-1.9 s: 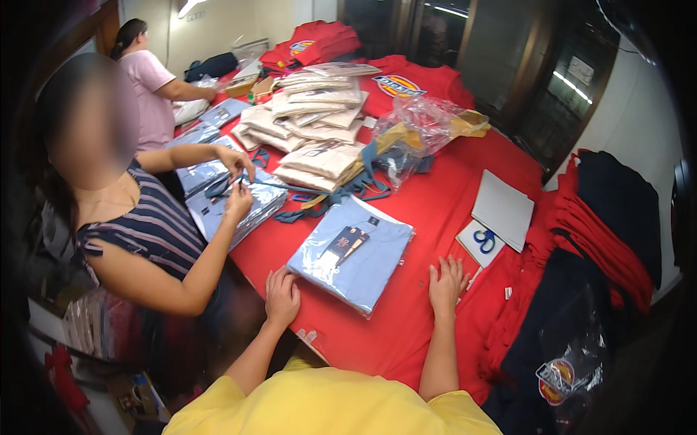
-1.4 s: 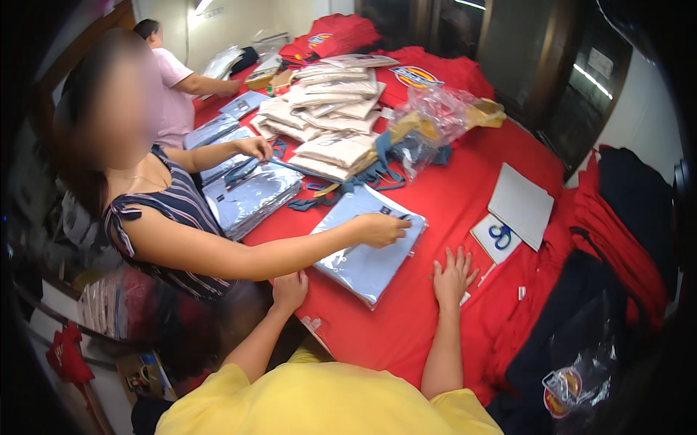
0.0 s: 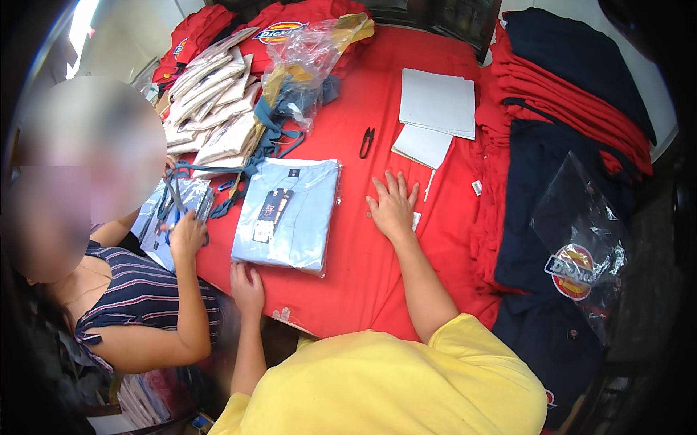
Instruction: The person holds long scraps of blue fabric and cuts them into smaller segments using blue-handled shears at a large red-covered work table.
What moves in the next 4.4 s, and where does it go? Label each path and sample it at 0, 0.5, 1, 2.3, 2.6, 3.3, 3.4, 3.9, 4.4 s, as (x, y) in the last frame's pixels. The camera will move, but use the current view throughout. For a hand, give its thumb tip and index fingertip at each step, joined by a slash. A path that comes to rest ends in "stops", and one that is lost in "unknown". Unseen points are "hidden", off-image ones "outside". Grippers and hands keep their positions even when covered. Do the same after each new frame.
long blue fabric strip: hidden hidden hidden (390, 12) (375, 153) (327, 243) (290, 246) (330, 200) (323, 318)
left hand: (251, 271)/(245, 264) (256, 271)/(248, 262) (256, 270)/(249, 262) (254, 271)/(247, 261) (253, 269)/(244, 258) (286, 277)/(290, 259) (196, 299)/(200, 285) (200, 335)/(207, 328) (300, 329)/(301, 321)

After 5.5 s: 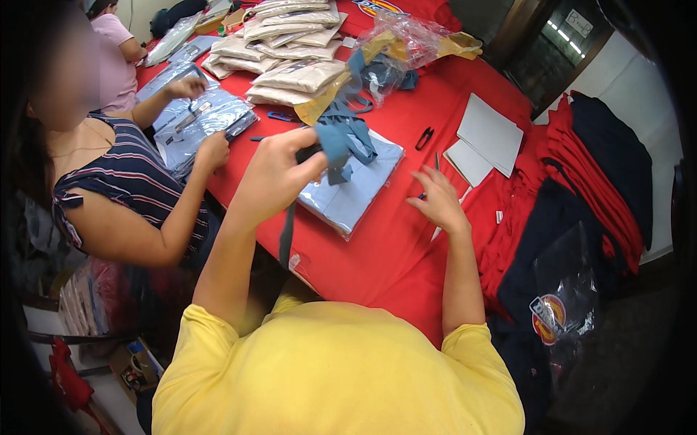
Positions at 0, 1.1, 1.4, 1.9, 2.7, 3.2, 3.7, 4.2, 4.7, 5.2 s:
blue-handled shears: (436, 176) (434, 208) (434, 208) (434, 208) (434, 208) (434, 208) (434, 208) (435, 196) (425, 207) (393, 230)
long blue fabric strip: (332, 147) (412, 98) (347, 95) (389, 104) (342, 90) (374, 158) (360, 197) (330, 205) (344, 207) (344, 202)
left hand: (326, 159)/(330, 153) outside outside (408, 95)/(427, 89) (343, 94)/(371, 111) (276, 126)/(277, 122) (445, 215)/(441, 204) (399, 217)/(402, 227) (354, 171)/(364, 173) (349, 170)/(368, 173)
right hand: (411, 200)/(415, 174) outside outside outside unknown

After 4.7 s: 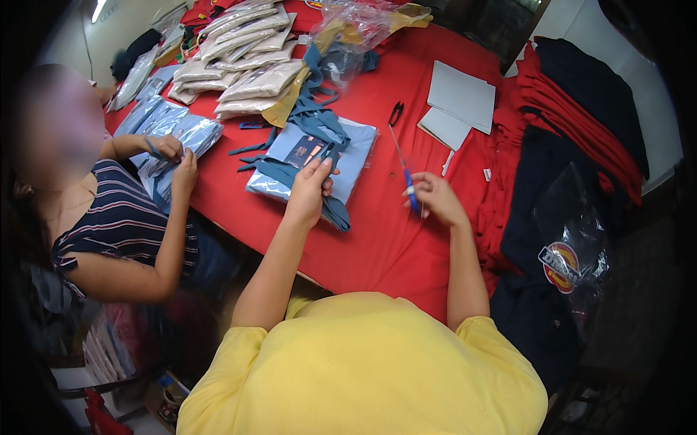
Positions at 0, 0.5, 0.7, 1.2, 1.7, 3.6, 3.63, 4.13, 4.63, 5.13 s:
blue-handled shears: (407, 179) (377, 207) (377, 202) (404, 191) (436, 194) (452, 204) (452, 205) (457, 211) stops
long blue fabric strip: (327, 196) (324, 191) (327, 194) (311, 195) (183, 208) (221, 168) stops
long blue fabric strip: hidden hidden hidden hidden hidden (333, 137) (334, 138) (434, 169) (445, 139) (434, 209)
tangle of blue fabric scraps: (316, 114) (316, 114) (316, 114) (316, 114) (316, 114) (315, 117) (314, 117) (358, 126) (401, 128) (381, 154)
left hand: (329, 159)/(340, 159) (324, 159)/(344, 158) (336, 170)/(351, 171) (311, 172)/(320, 178) (114, 149)/(121, 134) (332, 147)/(330, 131) (338, 150)/(338, 138) (402, 204)/(411, 181) (310, 128)/(311, 121) (409, 230)/(405, 204)
right hand: (411, 191)/(410, 184) (400, 219)/(371, 215) (404, 209)/(369, 206) (415, 204)/(392, 191) (439, 201)/(432, 195) (458, 216)/(466, 201) (457, 213)/(464, 197) (449, 160)/(445, 156) (478, 131)/(475, 118) (427, 208)/(415, 210)

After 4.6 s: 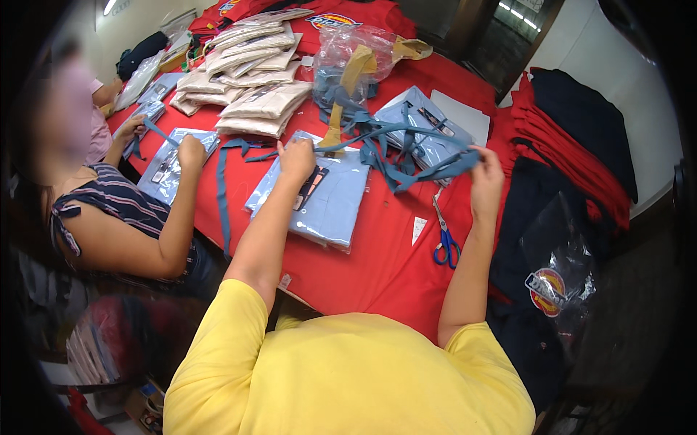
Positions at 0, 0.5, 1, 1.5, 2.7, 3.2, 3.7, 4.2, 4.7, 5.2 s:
long blue fabric strip: (436, 169) (424, 238) (365, 210) (421, 205) (479, 131) (499, 150) (451, 88) (465, 65) (475, 67) (453, 81)
tangle of blue fabric scraps: (394, 158) (375, 185) stops
left hand: (306, 153)/(306, 146) (400, 257)/(396, 232) (249, 176)/(264, 189) (269, 205)/(267, 197) (467, 57)/(462, 41) (427, 164)/(436, 176) (404, 134)/(412, 103) (448, 136)/(435, 101) (457, 128)/(450, 113) (472, 57)/(443, 24)
right hand: (468, 162)/(465, 150) (417, 237)/(405, 239) (475, 251)/(465, 243) (563, 240)/(572, 225) (520, 7)/(515, 15) outside outside unknown

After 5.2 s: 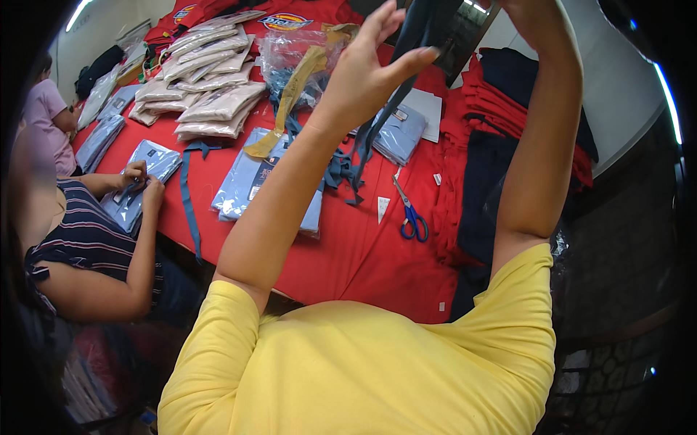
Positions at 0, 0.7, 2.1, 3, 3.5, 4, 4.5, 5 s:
blue-handled shears: (411, 214) (410, 214) (387, 247) (414, 245) stops
long blue fabric strip: (405, 60) (298, 238) (356, 213) (302, 250) (204, 265) (297, 387) (237, 183) (286, 96)
tangle of blue fabric scraps: (338, 169) (338, 169) (338, 169) (338, 169) (338, 169) (344, 200) (322, 172) (330, 186)
left hand: (421, 37)/(394, 11) (296, 209)/(305, 207) (363, 202)/(367, 197) (278, 306)/(279, 300) unknown
right hand: outside (410, 225)/(418, 215) (410, 265)/(367, 251) (310, 294)/(297, 225) (328, 167)/(316, 166) (478, 248)/(466, 260) (400, 106)/(392, 95) (315, 29)/(317, 21)

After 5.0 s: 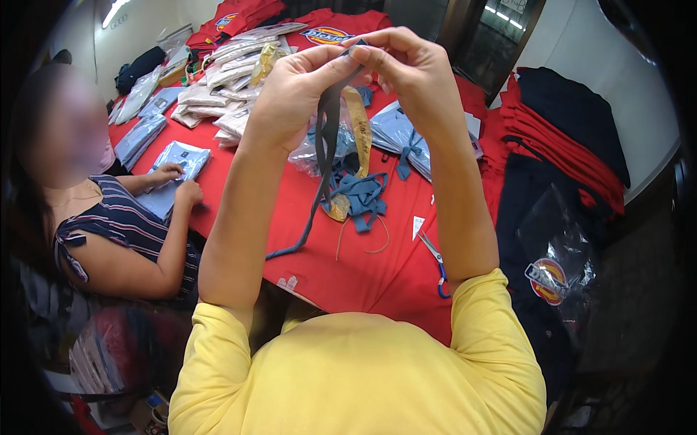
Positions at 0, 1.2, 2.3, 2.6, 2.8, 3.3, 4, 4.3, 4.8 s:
blue-handled shears: (440, 266) (440, 266) (383, 249) (378, 246) (379, 242) (376, 238) (377, 246) (387, 246) (415, 247)
long blue fabric strip: (329, 114) (404, 180) (384, 183) (382, 186) (382, 188) (379, 193) (389, 200) (389, 203) (383, 206)
left hand: (351, 62)/(362, 62) (364, 162)/(369, 167) (353, 154)/(359, 151) (352, 158)/(359, 156) (353, 161)/(359, 160) (357, 173)/(365, 174) (384, 184)/(387, 187) (388, 191)/(391, 194) (375, 188)/(379, 191)
right hand: (357, 52)/(358, 43) (503, 207)/(509, 201) (385, 273)/(372, 258) (385, 267)/(367, 253) (388, 264)/(368, 249) (371, 256)/(369, 243) (378, 264)/(365, 249) (392, 265)/(373, 250) (416, 261)/(414, 249)

